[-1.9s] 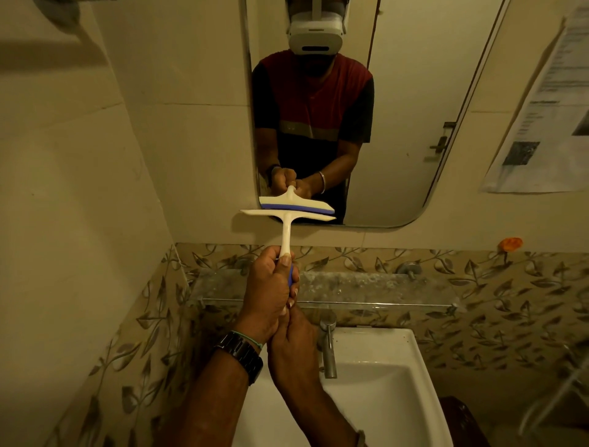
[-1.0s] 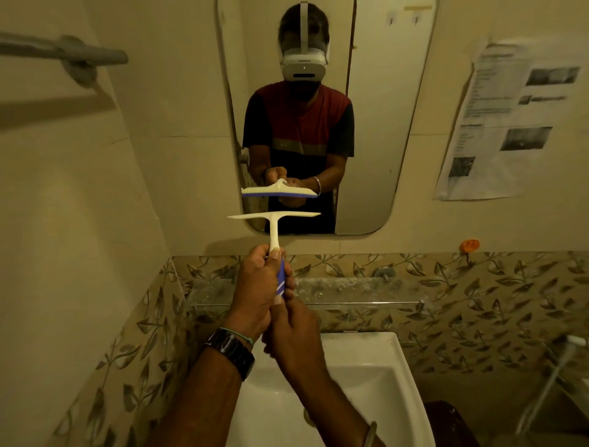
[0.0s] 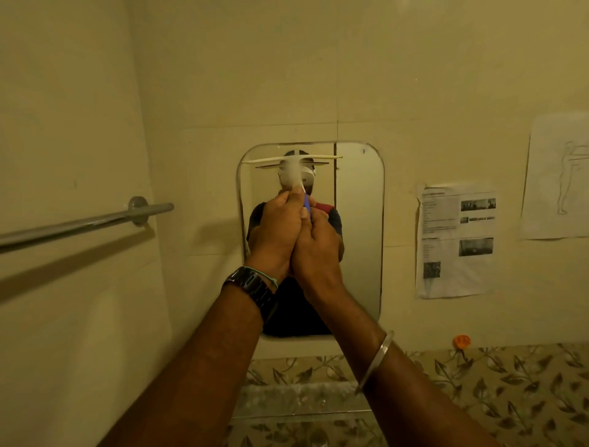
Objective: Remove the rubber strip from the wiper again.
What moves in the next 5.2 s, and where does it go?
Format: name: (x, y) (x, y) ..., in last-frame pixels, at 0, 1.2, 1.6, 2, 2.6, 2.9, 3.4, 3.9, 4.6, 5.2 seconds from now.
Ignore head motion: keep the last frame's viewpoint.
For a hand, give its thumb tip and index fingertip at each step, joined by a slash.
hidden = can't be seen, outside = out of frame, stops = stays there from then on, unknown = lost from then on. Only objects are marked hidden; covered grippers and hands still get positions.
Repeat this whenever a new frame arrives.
white squeegee with blue rubber strip and grip: (295, 173) (328, 310) (350, 287) (370, 246) (322, 170) (307, 149) (296, 150) (289, 157) (287, 169) (289, 185)
left hand: (297, 184)/(312, 197) (321, 256)/(333, 277) (335, 254)/(347, 275) (314, 246)/(315, 282) (327, 187)/(340, 195) (304, 164)/(320, 174) (294, 158)/(309, 168) (284, 163)/(298, 174) (284, 180)/(295, 189) (286, 197)/(296, 205)
right hand: (305, 210)/(296, 212) (383, 331)/(379, 361) (408, 318)/(395, 336) (421, 283)/(396, 309) (330, 214)/(320, 218) (314, 183)/(308, 180) (304, 174)/(300, 177) (293, 179)/(290, 182) (292, 196)/(292, 193) (294, 214)/(294, 211)

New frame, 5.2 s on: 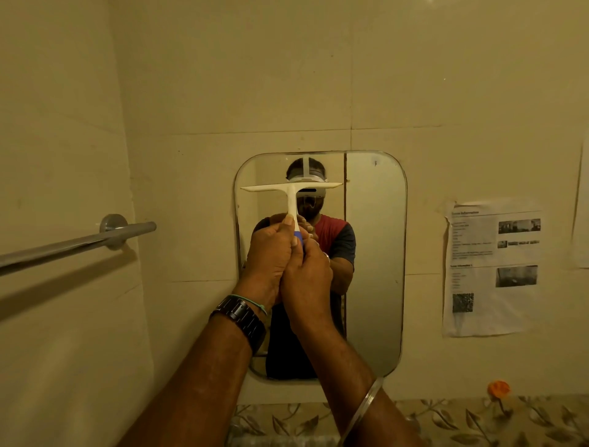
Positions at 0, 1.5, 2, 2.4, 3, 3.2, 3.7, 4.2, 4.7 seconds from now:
white squeegee with blue rubber strip and grip: (293, 202) (292, 264) (291, 281) (291, 292) (292, 316) (293, 323) (298, 353) (299, 372) (299, 396)
left hand: (289, 217)/(301, 226) (289, 279)/(301, 291) (288, 297)/(304, 308) (289, 306)/(305, 320) (291, 332)/(306, 345) (291, 340)/(307, 356) (296, 369)/(311, 383) (297, 388)/(311, 406) (296, 409)/(311, 425)
right hand: (299, 237)/(298, 232) (297, 301)/(292, 293) (296, 319)/(295, 308) (296, 329)/(293, 318) (296, 354)/(296, 342) (299, 363)/(296, 350) (302, 395)/(300, 380) (305, 416)/(301, 403) (306, 437)/(300, 423)

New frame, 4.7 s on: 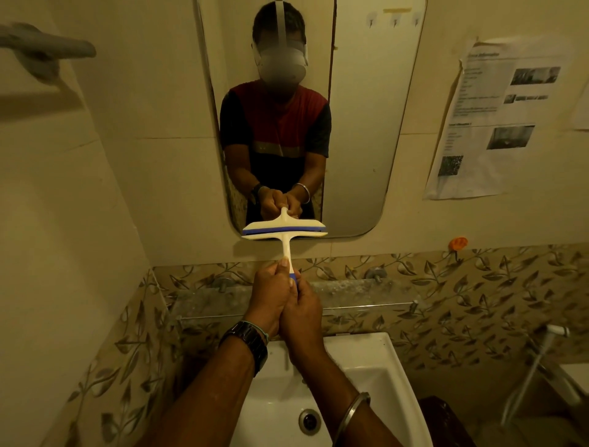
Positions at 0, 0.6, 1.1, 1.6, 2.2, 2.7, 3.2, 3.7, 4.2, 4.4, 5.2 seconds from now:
white squeegee with blue rubber strip and grip: (286, 248) (283, 234) (283, 145) outside outside outside (202, 1) (207, 41) (215, 84) (218, 95) (225, 146)
left hand: (284, 258)/(297, 270) (283, 247)/(299, 262) (281, 162)/(306, 183) outside/(288, 32) outside outside (196, 12)/(223, 38) (203, 49)/(226, 72) (209, 88)/(226, 108) (211, 100)/(226, 117) (221, 154)/(239, 171)
right hand: (293, 276)/(287, 268) (293, 265)/(282, 261) (294, 189)/(285, 179) (270, 38)/(264, 38) outside outside (212, 44)/(222, 46) (211, 81)/(226, 76) (217, 122)/(230, 112) (217, 132)/(230, 121) (228, 180)/(234, 169)

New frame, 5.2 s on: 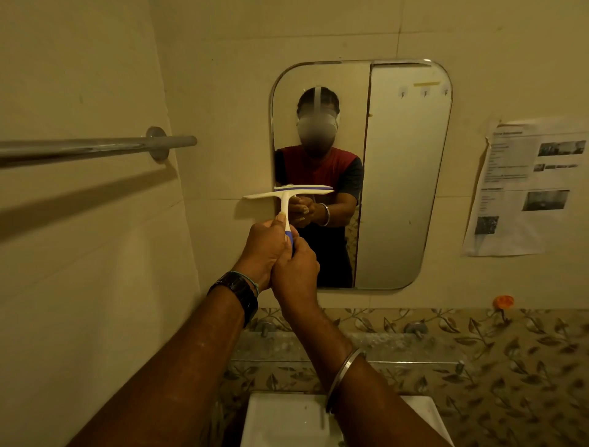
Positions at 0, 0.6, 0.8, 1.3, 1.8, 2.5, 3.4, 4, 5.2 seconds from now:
white squeegee with blue rubber strip and grip: (284, 207) (287, 232) (288, 238) (288, 255) (289, 276) (291, 310) (343, 273) (436, 247) (470, 218)
left hand: (280, 214)/(294, 227) (283, 241)/(297, 256) (284, 246)/(298, 260) (284, 263)/(297, 275) (285, 283)/(297, 297) (288, 312)/(300, 327) (343, 290)/(360, 310) (391, 210)/(422, 231) (427, 205)/(446, 244)
right hand: (286, 236)/(289, 225) (287, 264)/(290, 252) (288, 268)/(291, 257) (290, 285)/(291, 273) (290, 307)/(290, 297) (292, 333)/(283, 333) (353, 312)/(342, 301) (489, 292)/(467, 327) (508, 252)/(481, 281)

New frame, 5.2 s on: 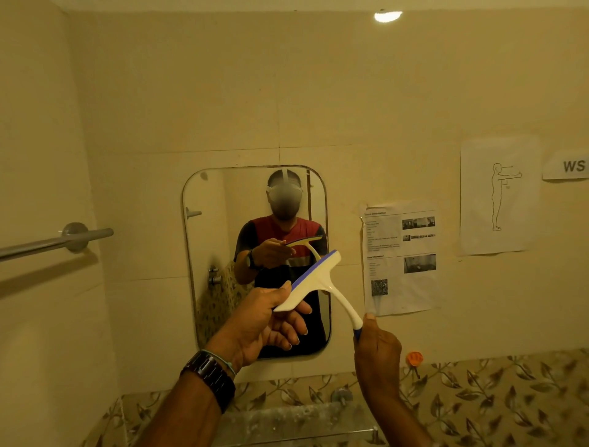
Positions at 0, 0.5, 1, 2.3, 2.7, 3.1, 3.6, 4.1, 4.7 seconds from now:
white squeegee with blue rubber strip and grip: (331, 288) (342, 272) (335, 216) (311, 180) (314, 188) (315, 197) (318, 211) (319, 217) (306, 177)
left hand: (288, 281)/(307, 312) (272, 271)/(271, 307) (333, 243)/(349, 253) (316, 202)/(325, 204) (315, 209)/(323, 211) (315, 218)/(324, 218) (317, 231)/(327, 232) (319, 237)/(330, 239) (309, 196)/(320, 197)
right hand: (369, 314)/(353, 342) (369, 308)/(347, 333) (341, 257)/(328, 266) (323, 201)/(312, 202) (324, 212)/(316, 211) (325, 222)/(317, 223) (326, 236)/(320, 237) (327, 242)/(321, 242) (317, 196)/(308, 201)

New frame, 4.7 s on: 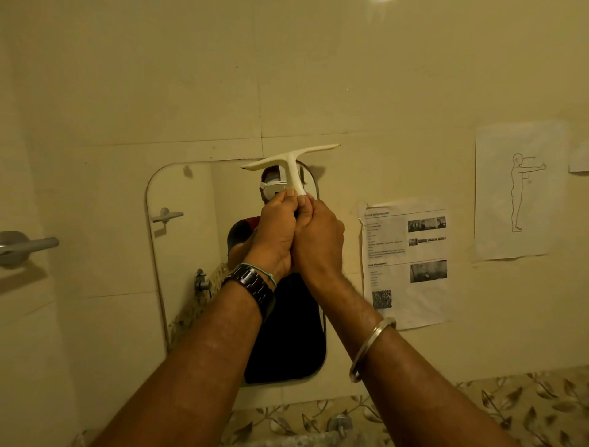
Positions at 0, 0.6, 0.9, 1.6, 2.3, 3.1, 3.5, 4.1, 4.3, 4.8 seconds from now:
white squeegee with blue rubber strip and grip: (293, 171) (296, 194) (299, 203) (302, 222) (303, 255) (306, 298) (305, 314) (308, 340) (307, 346) (309, 363)
left hand: (297, 195)/(310, 196) (299, 217)/(310, 218) (301, 225)/(311, 226) (304, 245)/(318, 247) (302, 277)/(316, 276) (305, 323)/(321, 325) (306, 340)/(320, 342) (309, 368)/(323, 373) (309, 374)/(324, 379) (310, 393)/(322, 399)
right hand: (306, 195)/(296, 201) (310, 219)/(301, 228) (311, 227)/(302, 235) (316, 248)/(307, 261) (317, 283)/(310, 292) (317, 329)/(312, 335) (316, 346)/(312, 353) (319, 375)/(313, 383) (319, 381)/(312, 390) (318, 400)/(313, 408)

